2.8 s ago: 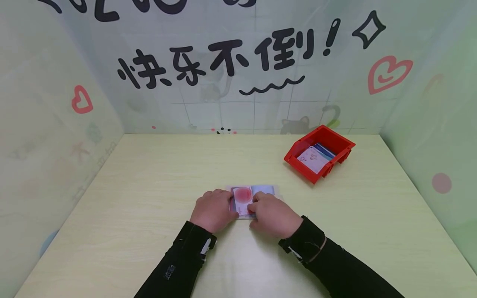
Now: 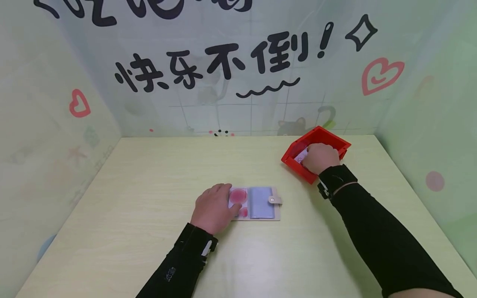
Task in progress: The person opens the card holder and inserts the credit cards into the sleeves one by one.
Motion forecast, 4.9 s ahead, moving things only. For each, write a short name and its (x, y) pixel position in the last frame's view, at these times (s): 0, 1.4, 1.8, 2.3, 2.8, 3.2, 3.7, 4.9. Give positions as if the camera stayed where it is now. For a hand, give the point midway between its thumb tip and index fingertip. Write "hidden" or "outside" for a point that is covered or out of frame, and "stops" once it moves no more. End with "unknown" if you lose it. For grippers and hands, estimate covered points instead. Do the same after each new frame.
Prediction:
pale pink floral card: (303, 157) (302, 157) (301, 158) (302, 158) (306, 155) (308, 148) (286, 165) (251, 190)
left hand: (232, 194) (233, 194) (233, 195) (233, 195) (233, 196) (235, 194) (238, 188) (242, 187)
right hand: (301, 162) (306, 164) (306, 165) (306, 159) (303, 156) (305, 144) (286, 157) (254, 185)

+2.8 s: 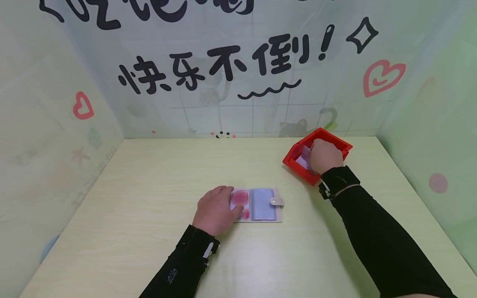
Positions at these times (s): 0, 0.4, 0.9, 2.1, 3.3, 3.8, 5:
pale pink floral card: (307, 155) (309, 149) (286, 165) (252, 190) (244, 199) (246, 201) (249, 203)
left hand: (234, 197) (236, 195) (239, 189) (243, 188) (236, 192) (237, 193) (244, 200)
right hand: (304, 157) (307, 145) (287, 158) (256, 186) (264, 196) stops

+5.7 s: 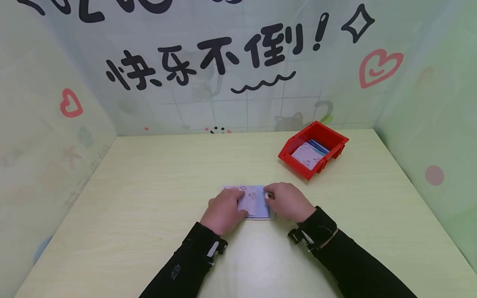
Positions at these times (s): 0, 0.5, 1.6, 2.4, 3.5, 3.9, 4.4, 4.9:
pale pink floral card: (248, 201) (253, 201) (256, 201) stops

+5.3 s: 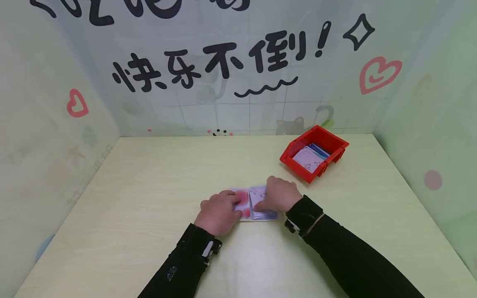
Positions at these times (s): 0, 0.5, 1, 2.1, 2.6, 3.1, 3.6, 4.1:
pale pink floral card: (260, 202) (259, 199) (259, 198) (242, 201) stops
left hand: (239, 204) (239, 203) (238, 203) (232, 200) stops
right hand: (257, 199) (257, 194) (258, 188) (244, 202) (244, 205) (259, 181) (296, 155) (297, 159)

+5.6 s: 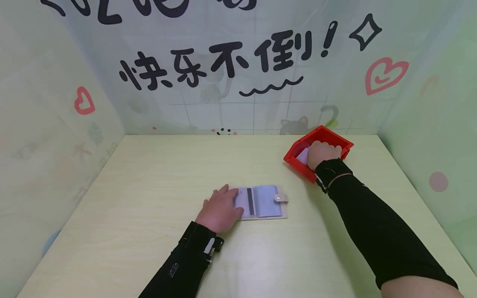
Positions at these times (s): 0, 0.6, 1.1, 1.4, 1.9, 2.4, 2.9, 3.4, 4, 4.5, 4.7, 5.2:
pale pink floral card: (304, 156) (306, 154) (314, 152) (314, 150) (283, 173) (262, 194) (259, 196) (256, 197) (251, 199) (249, 200) stops
right hand: (308, 159) (309, 161) (312, 147) (314, 146) (282, 168) (262, 184) (258, 187) (255, 189) (252, 193) (249, 194) stops

